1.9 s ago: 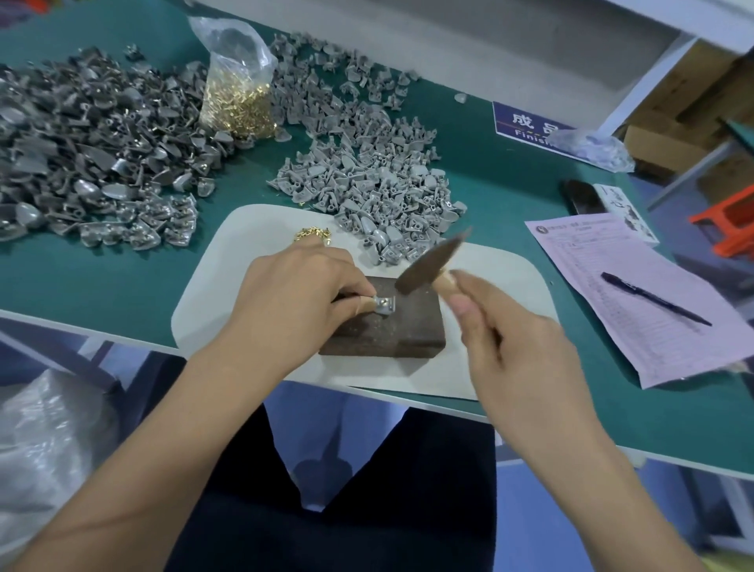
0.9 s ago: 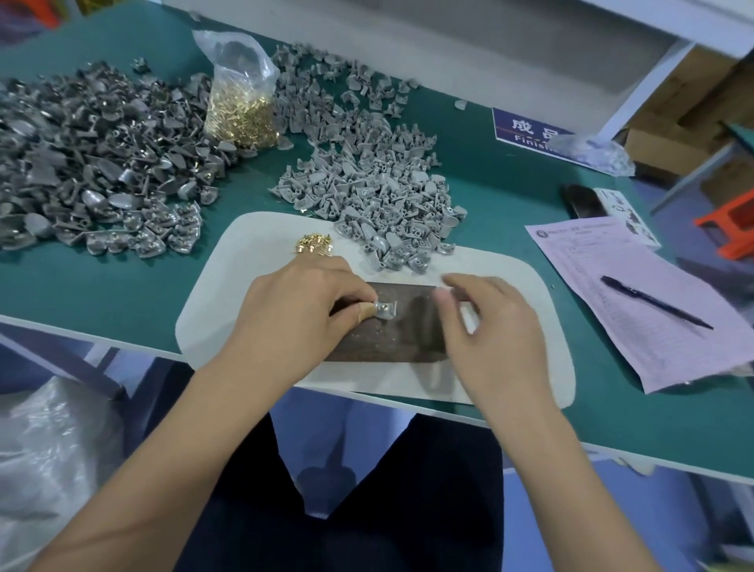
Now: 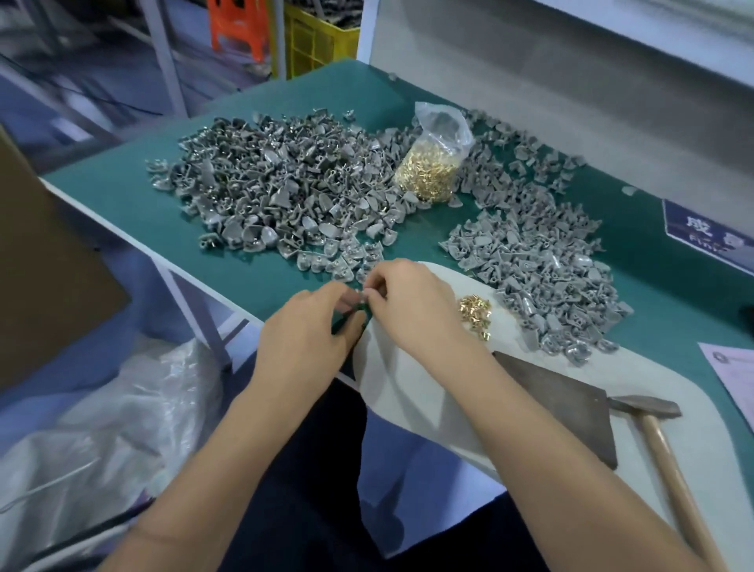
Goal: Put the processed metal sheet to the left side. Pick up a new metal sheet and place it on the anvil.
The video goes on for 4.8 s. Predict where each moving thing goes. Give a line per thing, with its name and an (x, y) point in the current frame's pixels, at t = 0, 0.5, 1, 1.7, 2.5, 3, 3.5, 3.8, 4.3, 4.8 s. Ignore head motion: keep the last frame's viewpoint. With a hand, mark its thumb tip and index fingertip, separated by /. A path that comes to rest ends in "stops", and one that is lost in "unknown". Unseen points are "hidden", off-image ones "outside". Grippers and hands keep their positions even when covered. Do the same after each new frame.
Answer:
small silver metal piece: hidden hidden hidden hidden (553, 330) (538, 327) (554, 402) (545, 406) (541, 408) (537, 399)
left hand: (360, 313)/(357, 297) (442, 336)/(450, 333) (499, 332)/(504, 326) (495, 321)/(485, 319) (551, 329)/(551, 323) (539, 338)/(534, 328) (551, 384)/(569, 389) (541, 358)/(540, 370) (534, 408)/(547, 409) (521, 404)/(527, 406)
right hand: (368, 285)/(368, 289) (514, 282)/(506, 285) (577, 335)/(569, 325) (579, 335)/(567, 331) (604, 333)/(599, 335) (599, 333)/(590, 338) (605, 334)/(597, 341) (612, 344)/(610, 350) (556, 409)/(558, 408) (552, 393)/(565, 406)

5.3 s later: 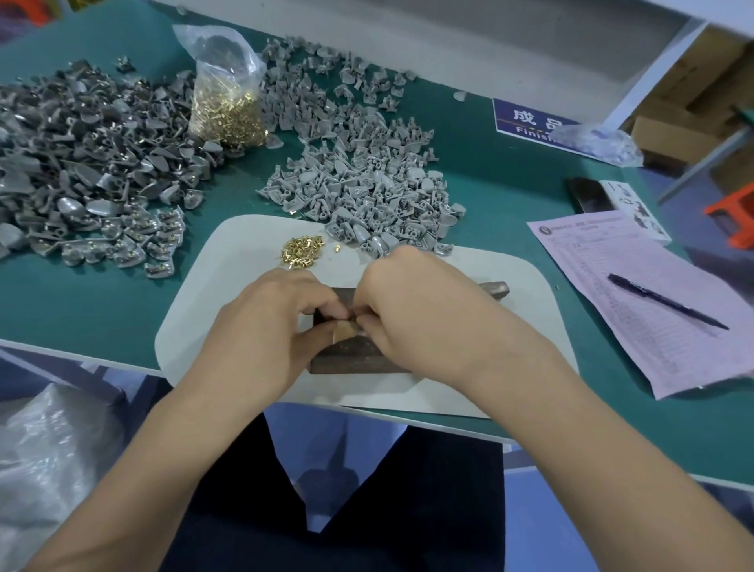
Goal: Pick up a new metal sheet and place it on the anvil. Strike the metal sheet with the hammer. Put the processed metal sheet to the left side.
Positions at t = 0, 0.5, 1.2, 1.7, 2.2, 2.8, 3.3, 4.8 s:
hammer with wooden handle: (487, 291) (479, 299) (424, 266) (441, 256) (490, 294) (486, 312) stops
small silver metal piece: (356, 323) (365, 331) (370, 326) (370, 326) (368, 327) (307, 305) (171, 285) (167, 277)
left hand: (345, 329)/(346, 325) (355, 322)/(355, 319) (354, 324)/(350, 326) (353, 319)/(349, 325) (354, 318)/(353, 320) (294, 314)/(291, 304) (158, 301)/(158, 281) (345, 223)/(338, 231)
right hand: (367, 305)/(381, 314) (483, 311)/(501, 321) (433, 291)/(420, 287) (451, 286)/(438, 283) (505, 307)/(507, 308) (325, 305)/(320, 299) (181, 273)/(182, 275) (372, 240)/(366, 232)

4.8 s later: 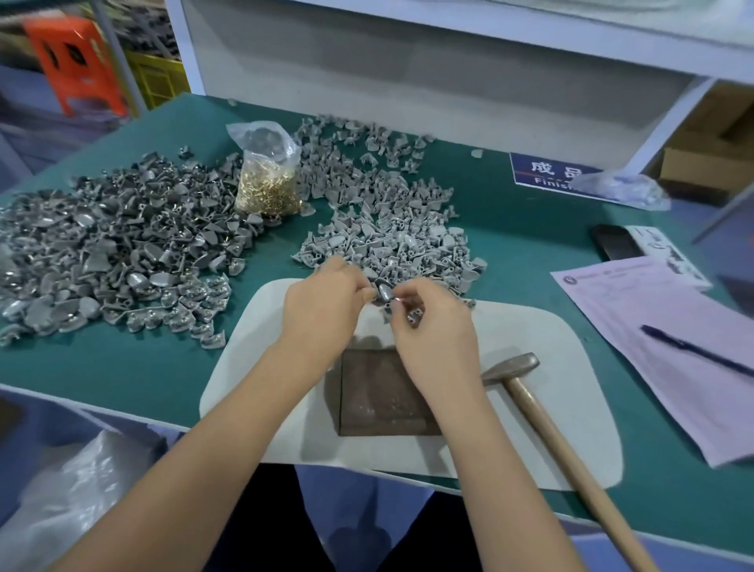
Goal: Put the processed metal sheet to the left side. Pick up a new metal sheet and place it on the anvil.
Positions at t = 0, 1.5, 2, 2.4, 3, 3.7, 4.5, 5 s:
small silver metal piece: hidden (378, 279) (378, 329) (379, 382) (372, 381) (370, 381) (370, 382) (377, 384)
left hand: (371, 286)/(365, 293) (377, 274)/(372, 273) (398, 394)/(399, 391) (382, 403)/(398, 368) (365, 386)/(369, 375) (362, 388)/(371, 375) (363, 386)/(374, 375) (368, 382)/(372, 372)
right hand: (397, 303)/(391, 295) (399, 295)/(402, 295) (416, 290)/(416, 292) (439, 334)/(436, 335) (384, 378)/(382, 378) (381, 381)/(379, 383) (378, 379)/(375, 385) (428, 370)/(429, 346)

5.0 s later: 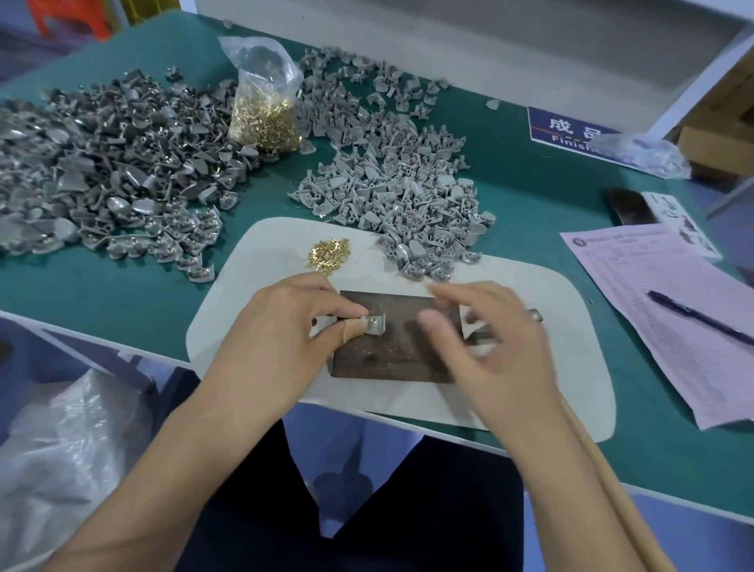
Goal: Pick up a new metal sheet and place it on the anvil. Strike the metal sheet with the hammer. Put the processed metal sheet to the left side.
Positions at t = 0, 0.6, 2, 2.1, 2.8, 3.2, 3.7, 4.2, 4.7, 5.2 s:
hammer with wooden handle: (516, 324) (566, 264) (463, 273) (439, 295) (469, 272) (448, 274) (496, 303) stops
small silver metal piece: (375, 324) (404, 331) (402, 327) (400, 328) (402, 326) (400, 326) (398, 328) (356, 296) (206, 283) (184, 237)
left hand: (366, 321)/(371, 313) (396, 328)/(399, 320) (395, 324)/(394, 318) (394, 326)/(392, 317) (397, 324)/(393, 318) (393, 324)/(390, 320) (393, 324)/(389, 319) (349, 303)/(352, 296) (203, 297)/(196, 291) (177, 259)/(177, 247)
right hand: (430, 313)/(433, 289) (591, 316)/(552, 319) (474, 312)/(461, 281) (453, 327)/(444, 294) (488, 308)/(480, 273) (469, 304)/(455, 274) (513, 333)/(504, 305) (368, 300)/(364, 288) (215, 278)/(209, 281) (194, 226)/(193, 228)

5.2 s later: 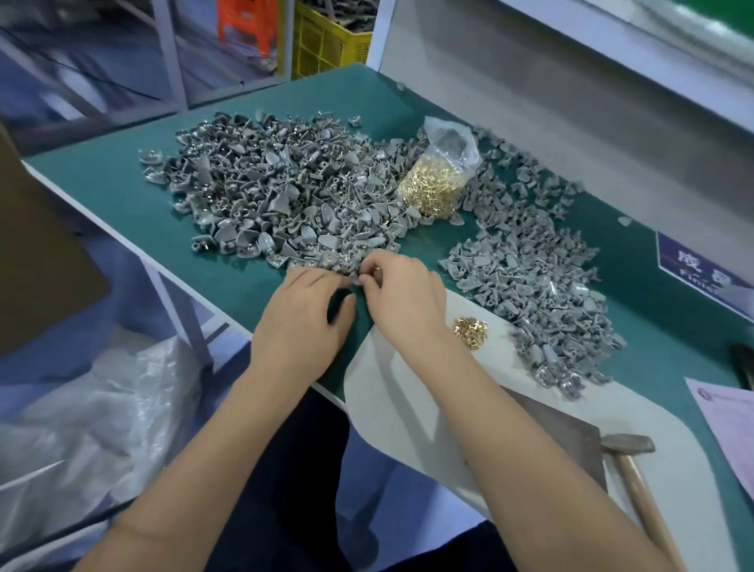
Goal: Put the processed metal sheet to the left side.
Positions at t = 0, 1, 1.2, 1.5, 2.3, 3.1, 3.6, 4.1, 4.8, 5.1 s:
handful of grey metal pieces: hidden hidden hidden hidden (603, 330) (587, 349) (591, 364) (590, 378) (586, 401) (586, 412)
left hand: (347, 299)/(347, 286) (474, 345)/(467, 344) (472, 347)/(472, 342) (475, 354)/(475, 351) (560, 325)/(558, 351) (598, 402)/(617, 335) (605, 386)/(621, 359) (603, 390)/(597, 373) (655, 368)/(660, 369) (623, 399)/(629, 393)
right hand: (365, 272)/(362, 272) (535, 346)/(521, 343) (538, 347)/(521, 343) (570, 351)/(553, 340) (559, 345)/(569, 331) (674, 418)/(657, 408) (677, 419)/(655, 409) (672, 418)/(652, 413) (707, 432)/(681, 419) (698, 431)/(672, 420)

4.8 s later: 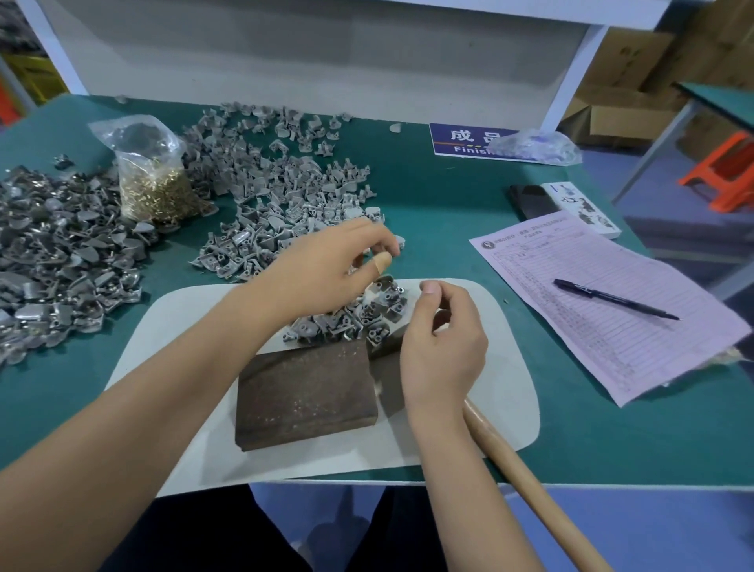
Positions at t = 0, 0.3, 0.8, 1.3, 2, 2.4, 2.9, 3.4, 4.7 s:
handful of grey metal pieces: (353, 318) (379, 323) (328, 311) (337, 315) stops
left hand: (387, 256)/(398, 253) (397, 294)/(412, 284) (281, 280)/(299, 267) (319, 293)/(329, 288) (358, 293)/(354, 288) (328, 272)/(364, 261) (337, 287)/(373, 290) (280, 331)/(261, 330) (248, 364)/(259, 367)
right hand: (438, 288)/(424, 288) (432, 291)/(420, 293) (394, 297)/(386, 302) (398, 295)/(391, 302) (399, 294)/(394, 301) (397, 294)/(391, 301) (399, 293)/(391, 303) (385, 297)/(386, 298) (332, 327)/(345, 362)

